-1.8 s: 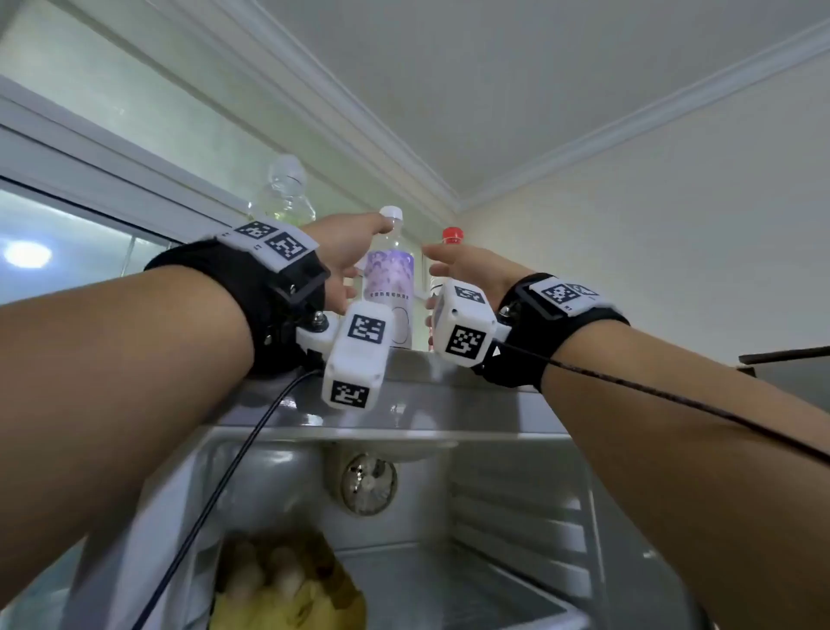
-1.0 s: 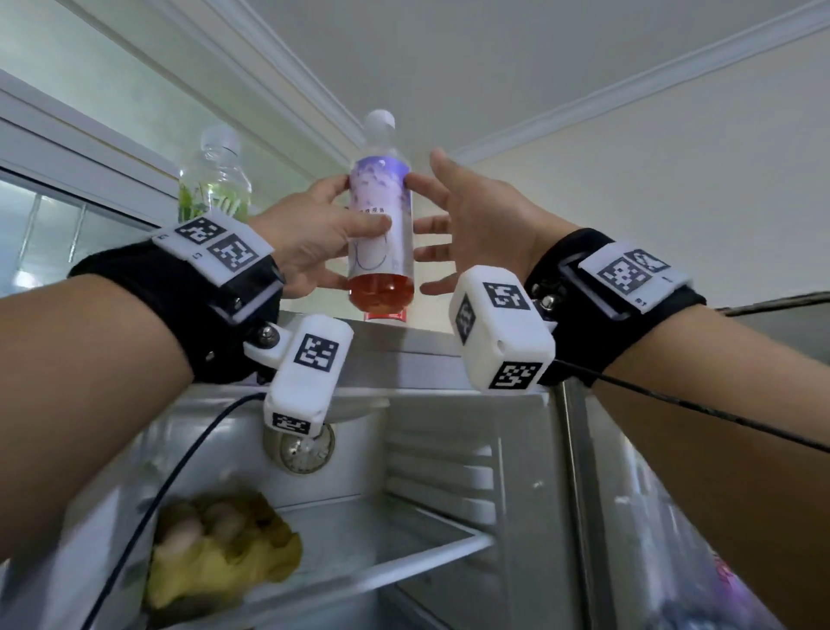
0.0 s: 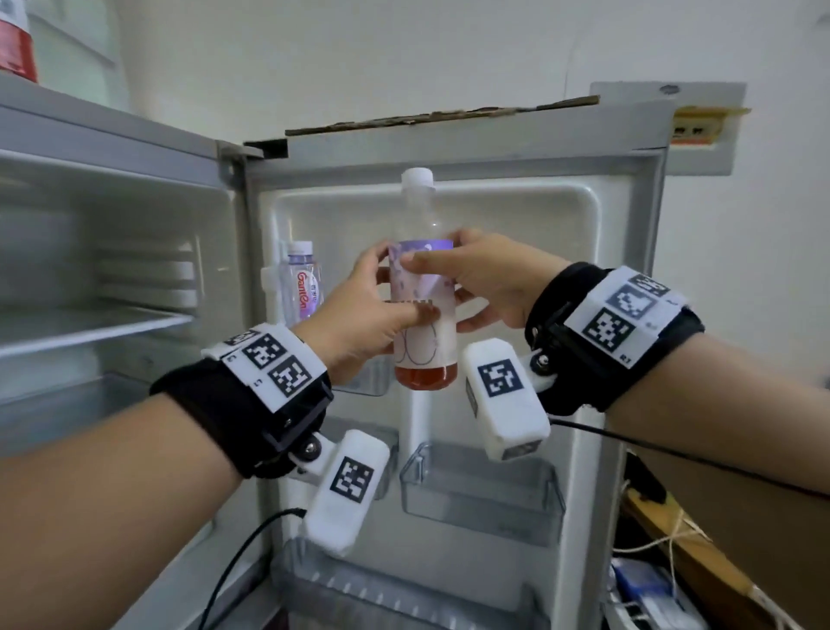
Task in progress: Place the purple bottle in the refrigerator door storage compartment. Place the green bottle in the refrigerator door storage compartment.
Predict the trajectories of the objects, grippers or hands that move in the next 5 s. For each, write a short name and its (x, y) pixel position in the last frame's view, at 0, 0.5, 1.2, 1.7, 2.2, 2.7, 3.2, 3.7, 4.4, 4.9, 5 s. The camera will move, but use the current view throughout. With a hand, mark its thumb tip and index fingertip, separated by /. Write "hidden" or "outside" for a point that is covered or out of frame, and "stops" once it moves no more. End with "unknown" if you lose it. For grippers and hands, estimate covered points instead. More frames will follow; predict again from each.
purple-label bottle with white cap: (423, 286) (442, 365) (445, 418) (433, 416) stops
green sports drink bottle: outside outside outside outside outside outside outside outside outside (136, 36) (202, 90)
left hand: (436, 310)/(399, 241) (451, 373)/(422, 320) (437, 428)/(425, 388) (432, 396)/(411, 367) (187, 141)/(184, 129) outside outside outside outside (230, 12)/(172, 25) (280, 64)/(235, 75)
right hand: (398, 259)/(417, 260) (422, 356)/(448, 327) (420, 414)/(447, 381) (426, 343)/(454, 322) (232, 87)/(226, 116) outside outside outside outside (167, 131)/(214, 60) (227, 177)/(262, 106)

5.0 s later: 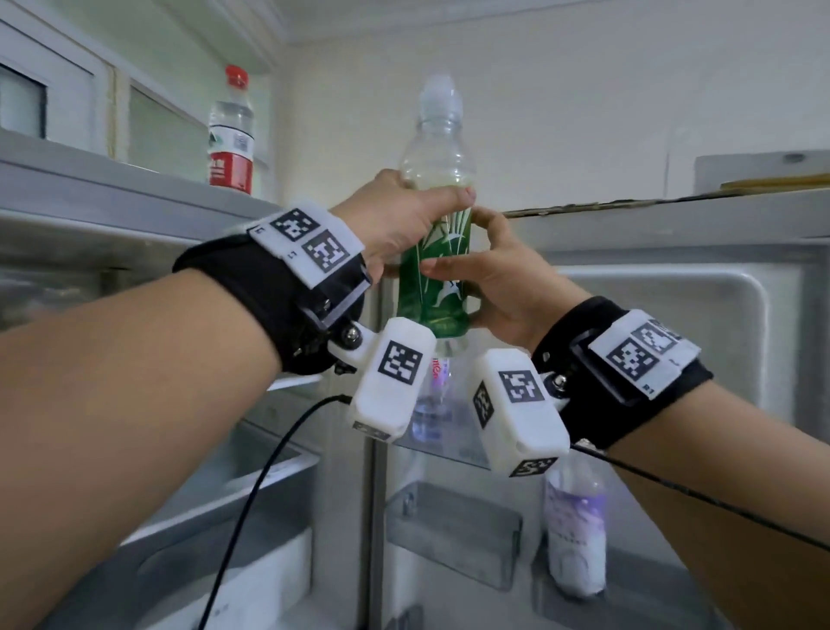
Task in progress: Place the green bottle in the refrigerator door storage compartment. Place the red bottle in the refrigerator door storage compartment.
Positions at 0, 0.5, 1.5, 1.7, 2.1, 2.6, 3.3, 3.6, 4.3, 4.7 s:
green sports drink bottle: (436, 218) (597, 356) (654, 516) (656, 522) (640, 524) stops
left hand: (478, 189)/(425, 194) (637, 331)/(571, 310) (687, 457)/(627, 406) (689, 463)/(620, 406) (685, 445)/(623, 385) (531, 327)/(508, 288) (254, 108)/(248, 99) (205, 24)/(202, 28) (238, 29)/(226, 30) (228, 41)/(221, 49)
right hand: (421, 275)/(449, 218) (575, 363)/(601, 289) (632, 516)/(663, 453) (636, 522)/(664, 462) (651, 455)/(674, 382) (514, 345)/(517, 283) (274, 122)/(284, 163) (244, 99)/(253, 111) (214, 78)/(260, 109) (203, 117)/(213, 121)

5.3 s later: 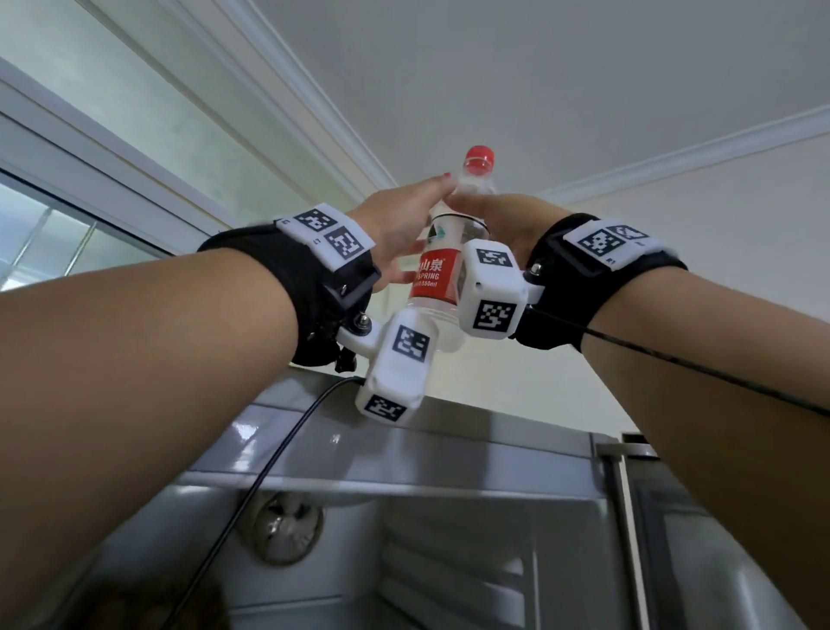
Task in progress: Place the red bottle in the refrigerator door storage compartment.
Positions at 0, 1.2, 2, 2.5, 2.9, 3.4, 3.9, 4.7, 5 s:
red-label water bottle with red cap: (449, 247) (757, 612) hidden hidden hidden hidden hidden hidden hidden
left hand: (461, 179)/(453, 199) outside/(716, 502) unknown
right hand: (429, 198)/(441, 228) (677, 527)/(658, 493) unknown

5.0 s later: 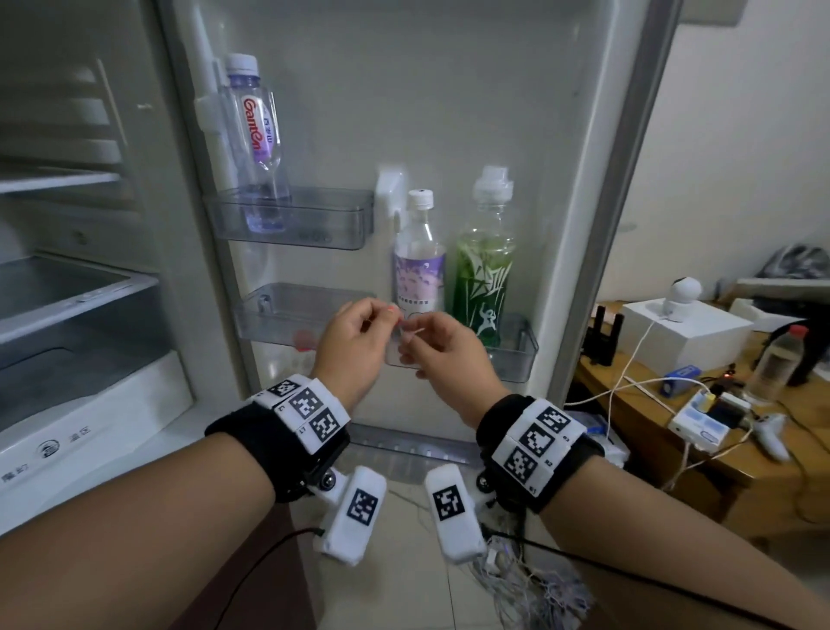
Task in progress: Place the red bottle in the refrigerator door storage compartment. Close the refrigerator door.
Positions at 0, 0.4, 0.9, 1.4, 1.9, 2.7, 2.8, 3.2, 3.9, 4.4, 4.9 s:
refrigerator door: (402, 227) (402, 227) (402, 227) (375, 266) (317, 317) outside outside outside outside outside outside
left hand: (391, 307)/(399, 320) (465, 330)/(475, 332) (453, 353)/(459, 364) (377, 409)/(383, 410) (166, 479)/(187, 373) unknown
right hand: (405, 338)/(400, 332) (537, 262)/(539, 249) (599, 236)/(583, 284) (626, 269)/(639, 235) (537, 397)/(504, 368) outside outside outside outside outside outside

